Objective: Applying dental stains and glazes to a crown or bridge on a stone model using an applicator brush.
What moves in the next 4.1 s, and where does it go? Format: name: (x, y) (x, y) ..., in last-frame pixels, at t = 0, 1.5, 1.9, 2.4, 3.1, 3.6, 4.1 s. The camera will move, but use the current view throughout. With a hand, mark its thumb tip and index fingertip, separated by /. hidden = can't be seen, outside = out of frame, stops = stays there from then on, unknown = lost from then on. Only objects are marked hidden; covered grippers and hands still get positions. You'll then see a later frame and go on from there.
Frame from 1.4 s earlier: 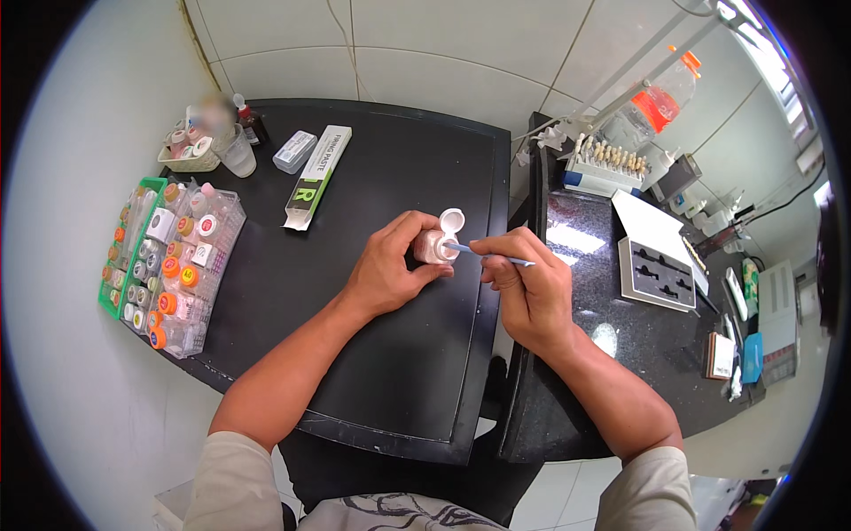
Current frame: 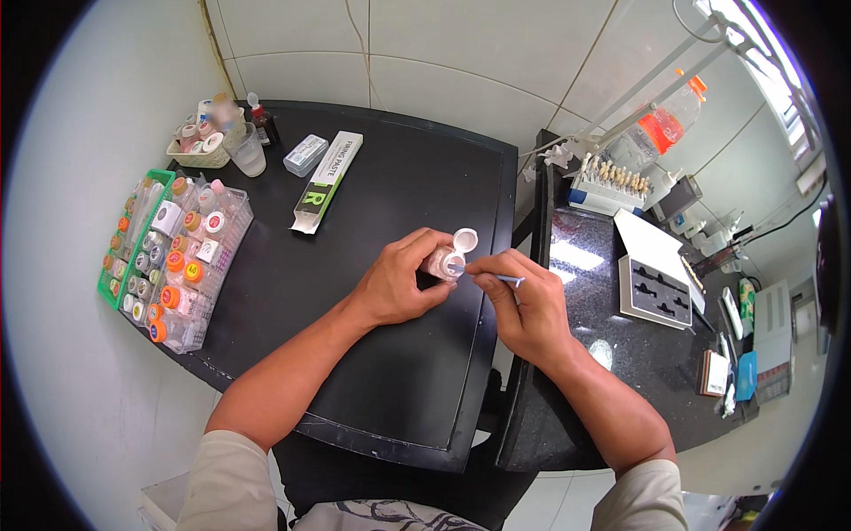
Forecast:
left hand: (451, 284)/(453, 244) (448, 282)/(447, 232) (450, 283)/(440, 240) (451, 279)/(448, 231) (454, 281)/(453, 238) (452, 279)/(430, 240) (443, 279)/(441, 244)
right hand: (484, 274)/(478, 268) (484, 270)/(479, 266) (484, 274)/(478, 266) (483, 273)/(478, 264) (480, 286)/(472, 276) (471, 289)/(469, 276) (475, 282)/(472, 272)

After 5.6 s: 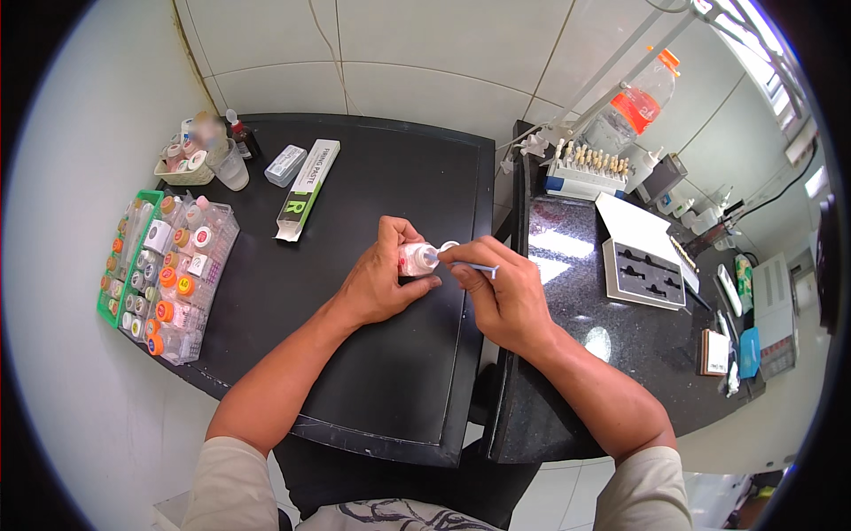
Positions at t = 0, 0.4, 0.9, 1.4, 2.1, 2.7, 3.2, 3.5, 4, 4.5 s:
small powder bottle with white flip cap: (419, 259) (419, 256) (428, 255) (441, 256) (436, 251) (436, 247) (441, 252) (436, 257) (422, 269) (415, 265)
thin blue dental spatula tool: (465, 265) (468, 268) (480, 260) (500, 250) (486, 247) (492, 243) (494, 244) (489, 257) (472, 268) (463, 267)
left hand: (431, 278)/(414, 236) (431, 276)/(422, 232) (438, 279)/(430, 231) (448, 281)/(446, 232) (447, 280)/(443, 234) (442, 274)/(442, 228) (440, 276)/(449, 230) (431, 275)/(449, 233) (437, 288)/(421, 239) (422, 279)/(433, 237)
right hand: (455, 269)/(448, 259) (457, 271)/(451, 259) (469, 265)/(456, 258) (514, 241)/(496, 242) (491, 228)/(475, 239) (493, 231)/(475, 237) (495, 236)/(480, 240) (482, 254)/(471, 252) (460, 268)/(453, 263) (450, 271)/(449, 265)

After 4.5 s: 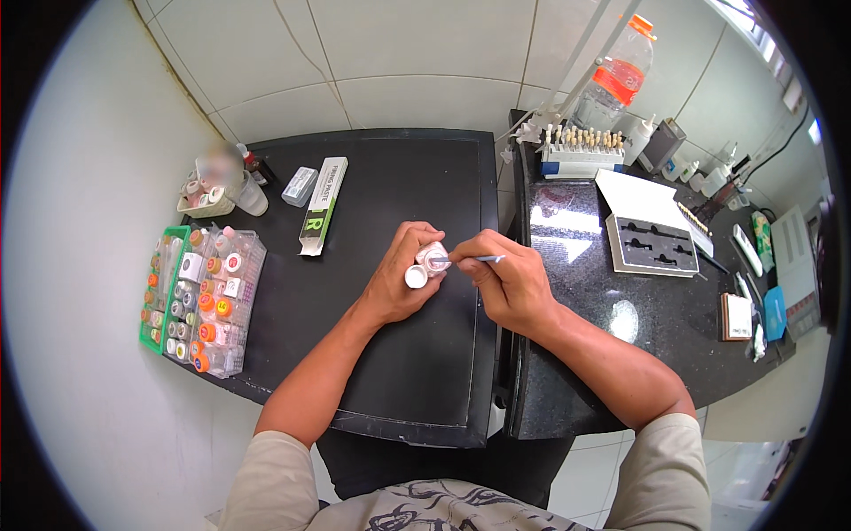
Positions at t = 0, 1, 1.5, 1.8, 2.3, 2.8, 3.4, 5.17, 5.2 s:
thin blue dental spatula tool: (469, 259) (461, 267) (464, 263) (467, 261) (463, 262) (479, 243) (479, 242) (478, 249) (478, 249)
left hand: (439, 273)/(442, 235) (445, 275)/(423, 243) (435, 276)/(440, 232) (441, 273)/(421, 234) (442, 274)/(426, 236) (437, 268)/(434, 228) (439, 270)/(437, 231) (443, 272)/(441, 228) (443, 272)/(443, 227)
right hand: (459, 264)/(457, 259) (458, 268)/(451, 264) (458, 265)/(453, 261) (460, 261)/(452, 255) (456, 267)/(447, 259) (467, 244)/(468, 244) (470, 241)/(463, 242) (469, 247)/(462, 251) (468, 247)/(462, 252)

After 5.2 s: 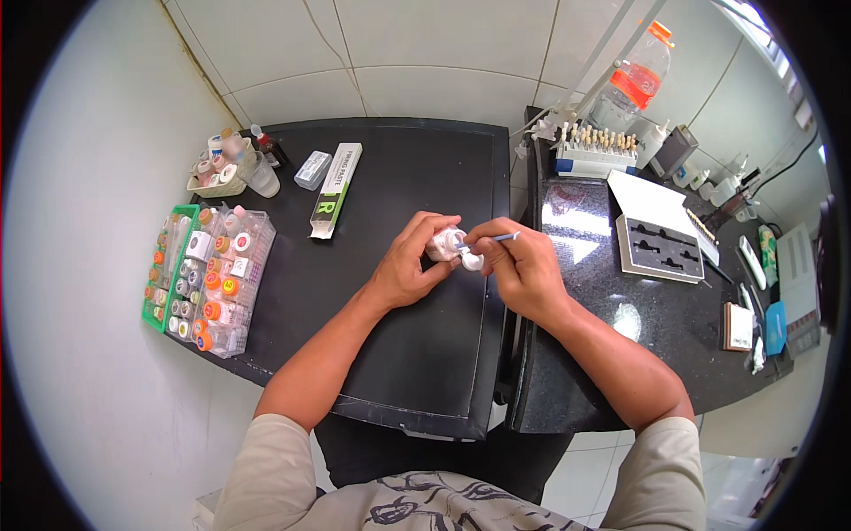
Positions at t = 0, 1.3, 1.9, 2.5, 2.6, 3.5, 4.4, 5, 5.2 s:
thin blue dental spatula tool: (489, 240) (485, 240) (480, 244) (482, 245) (483, 242) (478, 250) (471, 257) (477, 247) (481, 248)
left hand: (452, 263)/(455, 218) (449, 258)/(451, 219) (451, 259)/(438, 219) (452, 263)/(434, 223) (454, 266)/(430, 224) (451, 266)/(451, 225) (460, 269)/(437, 230) (451, 267)/(451, 225) (455, 268)/(446, 230)
right hand: (480, 238)/(474, 243) (475, 244)/(468, 242) (473, 246)/(469, 242) (471, 245)/(468, 244) (472, 250)/(469, 244) (471, 257)/(466, 245) (465, 262)/(461, 254) (473, 250)/(467, 244) (470, 255)/(467, 247)

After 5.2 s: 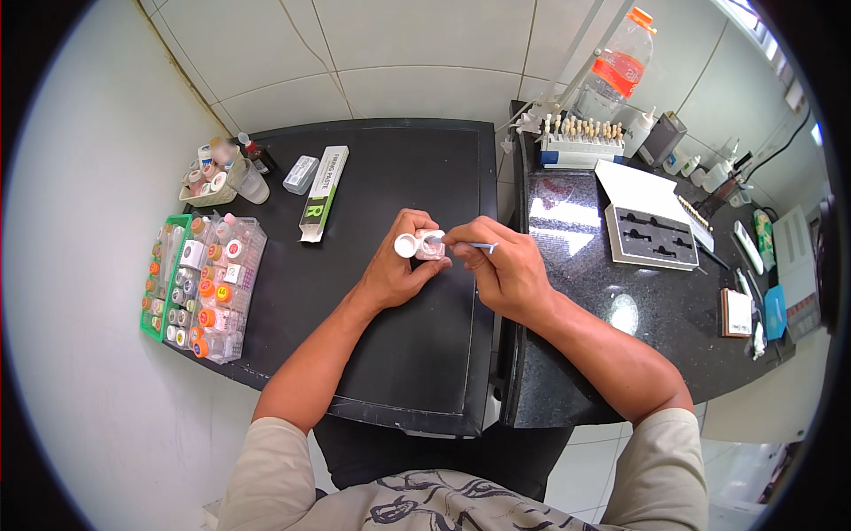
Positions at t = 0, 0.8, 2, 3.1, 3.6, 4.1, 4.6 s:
thin blue dental spatula tool: (468, 244) (460, 255) (461, 255) (468, 239) (473, 226) stops
left hand: (446, 265)/(435, 228) (445, 266)/(436, 227) (447, 265)/(430, 229) (449, 262)/(424, 224) (448, 260)/(423, 225) (446, 259)/(420, 220) (448, 258)/(422, 211)
right hand: (458, 251)/(454, 244) (451, 260)/(450, 253) (454, 264)/(445, 253) (460, 244)/(458, 239) (474, 221)/(463, 218) (483, 215)/(463, 211) (492, 206)/(471, 198)

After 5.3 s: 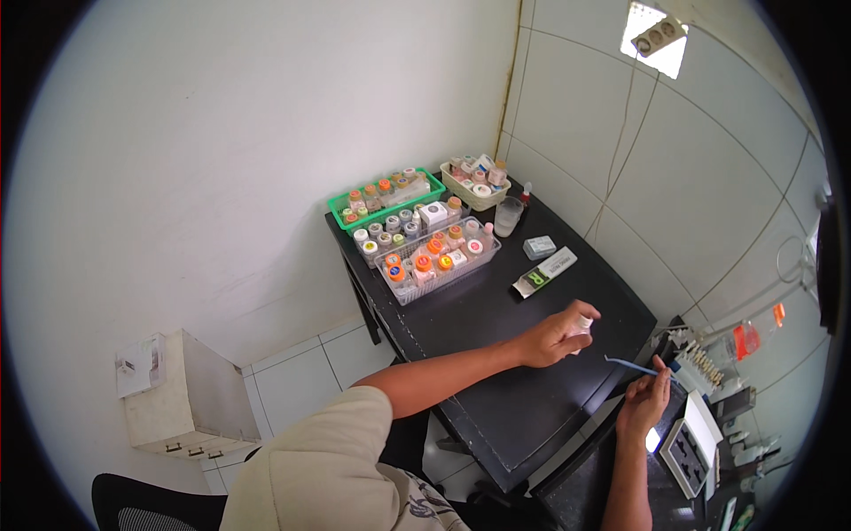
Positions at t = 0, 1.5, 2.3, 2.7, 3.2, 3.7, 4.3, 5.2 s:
small powder bottle with white flip cap: (580, 328) (375, 199) stops
thin blue dental spatula tool: hidden (627, 366) (621, 367) (617, 365) (619, 365) (622, 363) (610, 373) (608, 381)
small powder bottle with gold flip cap: (356, 202) (357, 198) (467, 210) (568, 326) (556, 349) (569, 347) (570, 353) (575, 366)
left hand: (585, 338)/(592, 316) (359, 203)/(355, 190) (451, 185)/(468, 176) (573, 300)/(585, 300) (576, 325)/(584, 330) (576, 359)/(591, 328) (565, 370)/(594, 332) (569, 388)/(594, 361)

